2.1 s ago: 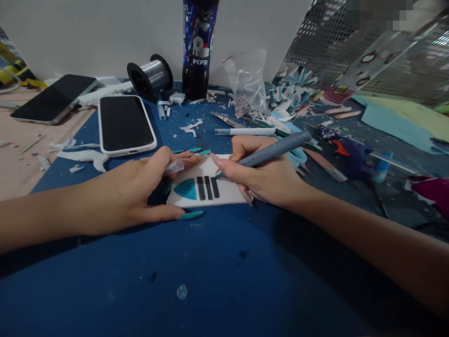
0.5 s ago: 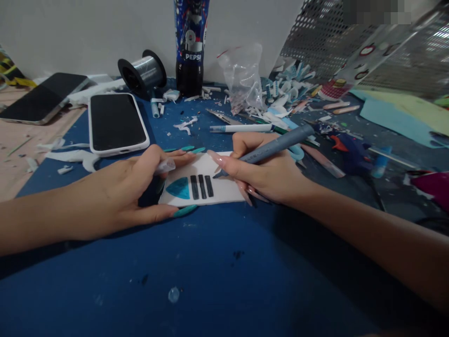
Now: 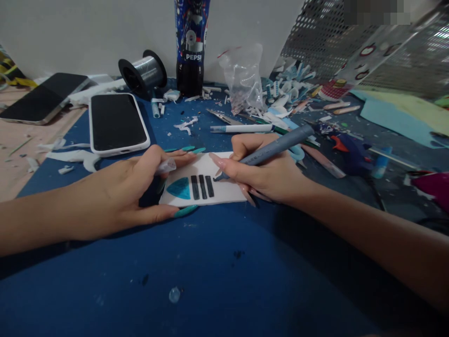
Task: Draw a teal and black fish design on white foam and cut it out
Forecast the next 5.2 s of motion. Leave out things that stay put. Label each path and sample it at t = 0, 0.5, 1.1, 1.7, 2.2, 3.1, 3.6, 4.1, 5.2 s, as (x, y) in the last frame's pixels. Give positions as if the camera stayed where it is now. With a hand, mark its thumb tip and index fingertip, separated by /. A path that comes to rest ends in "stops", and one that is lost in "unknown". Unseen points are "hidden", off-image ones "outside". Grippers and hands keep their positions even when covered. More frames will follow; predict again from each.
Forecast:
right hand: (204, 168)/(252, 170) (209, 169)/(254, 173) (209, 175)/(252, 177) (210, 171)/(255, 174) (205, 169)/(252, 169) (218, 157)/(259, 162) (222, 157)/(260, 161) (220, 163)/(263, 162) (216, 174)/(261, 174)

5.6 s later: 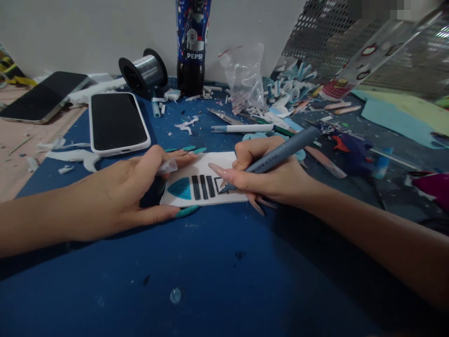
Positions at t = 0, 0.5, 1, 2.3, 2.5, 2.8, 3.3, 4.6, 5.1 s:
blue-grey marker pen: (272, 158) (274, 159) (278, 155) (270, 153) (270, 153) (274, 150) (274, 149) (273, 156) (274, 155)
right hand: (214, 174)/(256, 179) (222, 173)/(264, 177) (226, 173)/(267, 176) (211, 172)/(258, 170) (208, 170)/(256, 169) (211, 167)/(259, 166) (219, 163)/(260, 165) (221, 175)/(262, 174) (221, 170)/(263, 172)

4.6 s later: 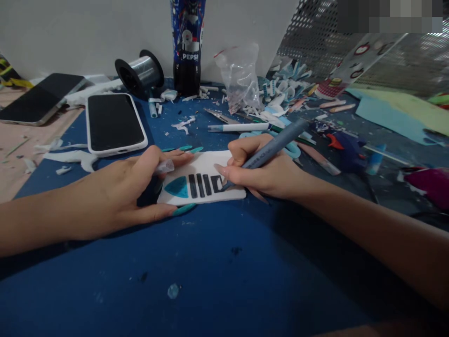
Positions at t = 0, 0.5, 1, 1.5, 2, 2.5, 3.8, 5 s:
blue-grey marker pen: (267, 154) (267, 153) (267, 148) (268, 147) (268, 151) (260, 148) (252, 157) (252, 157)
right hand: (217, 173)/(256, 171) (217, 168)/(258, 170) (217, 161)/(259, 167) (213, 161)/(254, 167) (213, 161)/(254, 169) (198, 158)/(241, 167) (190, 175)/(236, 176) (199, 166)/(237, 176)

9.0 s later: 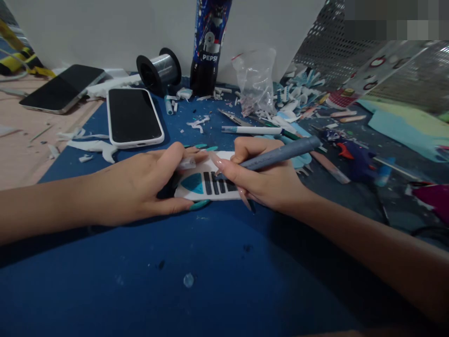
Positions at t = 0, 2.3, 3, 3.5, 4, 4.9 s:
blue-grey marker pen: (270, 158) (292, 127) (267, 155) stops
left hand: (191, 191)/(185, 172) (190, 193)/(185, 176) (190, 195)/(186, 177) (191, 201)/(189, 173) stops
right hand: (211, 164)/(251, 176) (275, 92)/(269, 132) (211, 157)/(252, 167) (209, 164)/(249, 169) (210, 161)/(248, 169) (209, 165)/(253, 170)

